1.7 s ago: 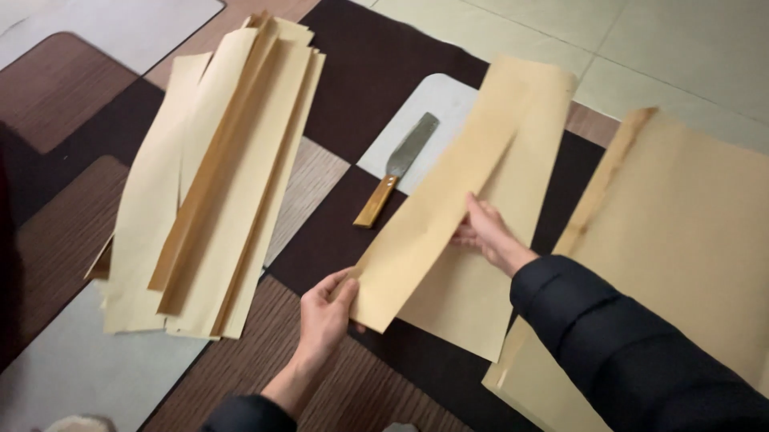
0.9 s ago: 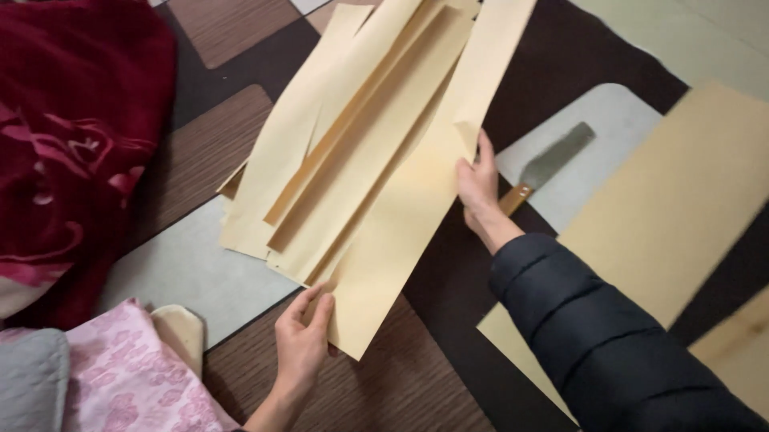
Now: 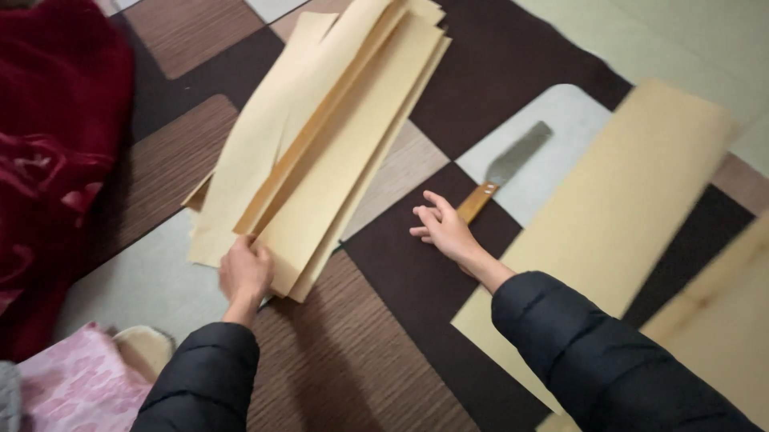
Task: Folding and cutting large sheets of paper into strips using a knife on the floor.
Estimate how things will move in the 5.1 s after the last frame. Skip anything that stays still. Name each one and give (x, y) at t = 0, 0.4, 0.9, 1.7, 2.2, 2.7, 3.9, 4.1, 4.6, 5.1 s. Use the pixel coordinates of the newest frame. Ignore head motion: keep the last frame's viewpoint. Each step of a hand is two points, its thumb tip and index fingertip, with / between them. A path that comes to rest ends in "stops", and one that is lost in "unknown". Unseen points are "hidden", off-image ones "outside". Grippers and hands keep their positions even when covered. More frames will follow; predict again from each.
long tan paper sheet: (607, 222) (607, 222) (594, 246) (604, 229) (600, 239) (603, 248) (599, 256) stops
left hand: (261, 246)/(256, 240) (416, 251)/(420, 216) (464, 301)/(447, 262) (515, 337)/(530, 297) (499, 332)/(518, 294) (493, 336)/(516, 302) (493, 343)/(514, 304) stops
right hand: (424, 208)/(431, 194) (522, 267)/(525, 250) (537, 359)/(554, 317) (551, 290)/(546, 295) (539, 304)/(542, 310) (551, 306)/(554, 317) (559, 311)/(561, 321) stops

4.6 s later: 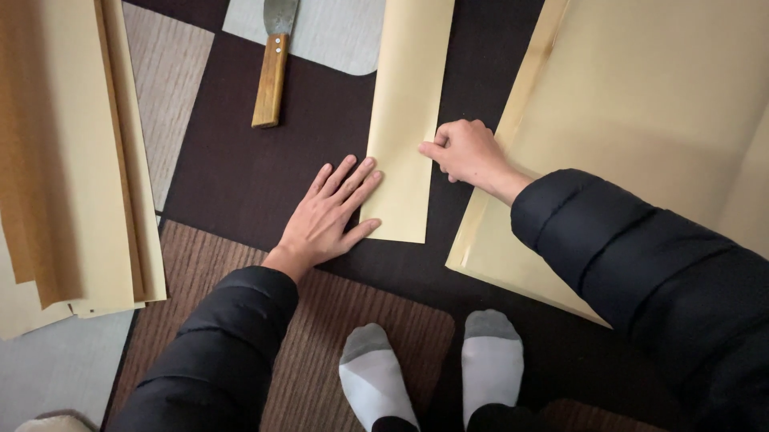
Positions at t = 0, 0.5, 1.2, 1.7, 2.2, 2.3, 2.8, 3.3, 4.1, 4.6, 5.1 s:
long tan paper sheet: (411, 72) (411, 74) (411, 74) (411, 65) (413, 61) (413, 61) (406, 64) (403, 66) (403, 68) (397, 72) (400, 86)
left hand: (379, 224)/(380, 172) (379, 225)/(379, 173) (378, 226)/(378, 174) (371, 228)/(374, 181) (365, 232)/(367, 190) (365, 233)/(367, 190) (364, 236)/(369, 192) (363, 236)/(369, 193) (350, 270)/(363, 246) (346, 233)/(352, 211) (346, 251)/(357, 215)
right hand: (430, 149)/(439, 159) (431, 149)/(441, 160) (429, 150)/(440, 161) (425, 154)/(439, 165) (373, 213)/(357, 183) (381, 205)/(358, 184) (375, 152)/(362, 133) (378, 183)/(357, 162) (379, 187)/(357, 166) (367, 208)/(351, 186) (377, 163)/(358, 144)

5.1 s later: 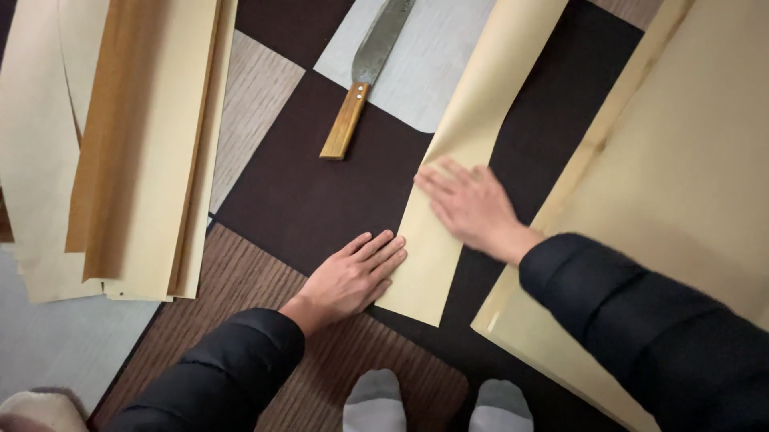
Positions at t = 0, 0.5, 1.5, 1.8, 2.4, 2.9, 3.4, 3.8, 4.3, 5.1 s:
long tan paper sheet: (471, 134) (467, 127) (464, 120) (468, 119) (464, 128) (464, 124) (470, 113) (470, 105) (471, 110) (470, 102)
left hand: (387, 281)/(405, 248) (384, 279)/(402, 245) (407, 222)/(413, 207) (427, 175)/(439, 136) (424, 179)/(434, 143) (422, 179)/(431, 146) (422, 181)/(432, 145) (421, 179)/(431, 145) (421, 187)/(432, 152) (421, 178)/(431, 144)
right hand: (431, 200)/(416, 179) (415, 222)/(403, 197) (448, 113)/(441, 91) (447, 115)/(442, 91) (462, 88)/(455, 62) (470, 31)/(474, 3) (462, 37)/(473, 3) outside outside (453, 20)/outside

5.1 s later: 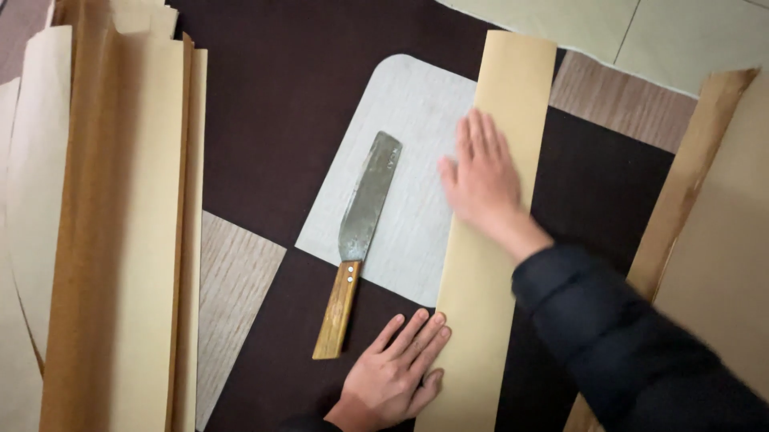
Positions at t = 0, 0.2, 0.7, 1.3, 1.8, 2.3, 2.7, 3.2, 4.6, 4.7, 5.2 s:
long tan paper sheet: (481, 264) (485, 256) (488, 254) (487, 276) (483, 278) (474, 239) (483, 231) (473, 235) (474, 262) stops
knife with wooden handle: (354, 245) (354, 245) (354, 245) (354, 245) (354, 245) (354, 245) (354, 245) (350, 273) outside outside outside
left hand: (439, 373)/(444, 326) (440, 372)/(445, 326) (442, 365)/(449, 318) (440, 374)/(444, 330) outside/(431, 431) (414, 403)/(424, 363) outside (355, 329)/(324, 277) outside outside outside
right hand: (444, 161)/(467, 119) (461, 107)/(479, 68) (456, 97)/(470, 60) (416, 342)/(427, 289) (435, 299)/(441, 252) (449, 332)/(442, 291) (451, 332)/(450, 294) (444, 312)/(438, 286) (457, 320)/(450, 297) stops

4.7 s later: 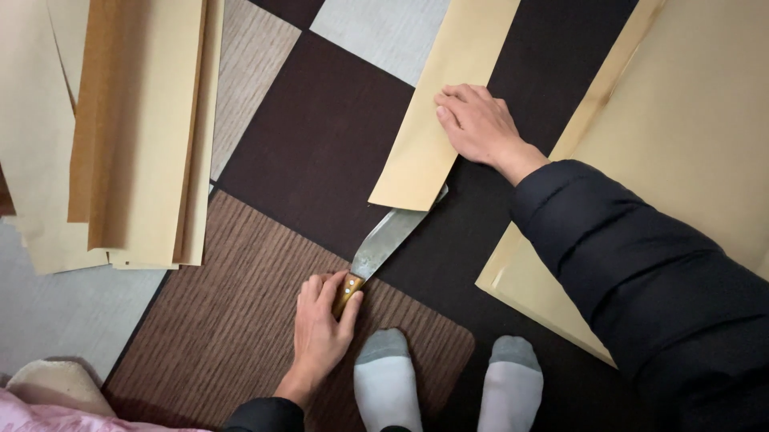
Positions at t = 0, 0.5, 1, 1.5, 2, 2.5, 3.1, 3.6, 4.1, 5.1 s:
long tan paper sheet: (466, 54) (465, 56) (464, 59) (465, 58) (465, 61) (464, 69) (462, 71) (454, 85) (458, 92) (457, 100)
knife with wooden handle: (369, 260) (372, 286) (365, 285) (355, 286) (359, 294) (345, 294) (340, 298) (360, 288) (366, 275) (356, 292)
left hand: (358, 297)/(346, 274) (355, 321)/(345, 295) (349, 323)/(338, 295) (338, 324)/(329, 299) (342, 328)/(332, 300) (327, 330)/(317, 302) (327, 333)/(314, 306) (356, 323)/(339, 300) (367, 309)/(350, 286) (357, 331)/(341, 307)
right hand: (443, 110)/(440, 101) (442, 111)/(439, 104) (442, 114)/(438, 104) (435, 170)/(429, 105) (436, 184)/(427, 123) (435, 186)/(427, 126) (436, 187)/(426, 125) (422, 157)/(422, 119) (413, 154)/(428, 122) (416, 159)/(427, 123)

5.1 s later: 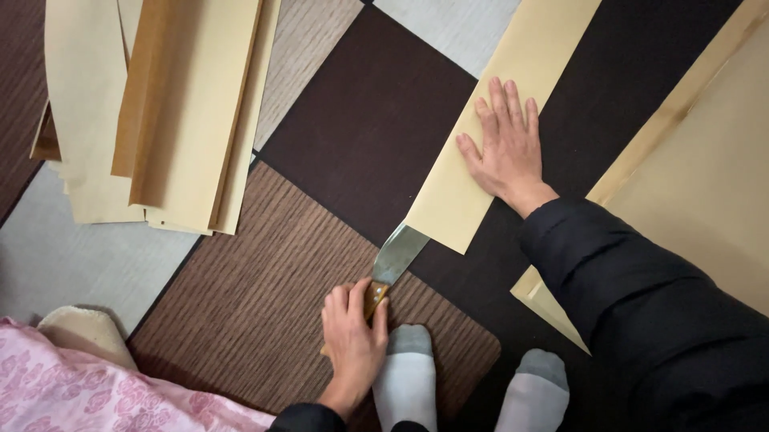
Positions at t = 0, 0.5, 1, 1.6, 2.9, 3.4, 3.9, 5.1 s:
long tan paper sheet: (519, 78) (519, 77) (519, 79) (522, 78) (526, 76) (528, 69) (542, 47) (543, 52)
knife with wooden handle: (388, 268) (387, 264) (384, 262) (389, 243) (406, 195) (422, 162) (424, 159) (422, 166)
left hand: (383, 305)/(369, 279) (384, 298)/(368, 274) (378, 298)/(363, 273) (381, 278)/(367, 254) (399, 232)/(384, 209) (414, 208)/(410, 176) (457, 222)/(457, 193) (406, 207)/(390, 182)
right hand: (464, 138)/(481, 100) (464, 139)/(481, 101) (463, 140)/(481, 102) (464, 140)/(484, 96) (456, 149)/(487, 97) (456, 148)/(484, 97) (482, 110)/(503, 70) (528, 24)/outside

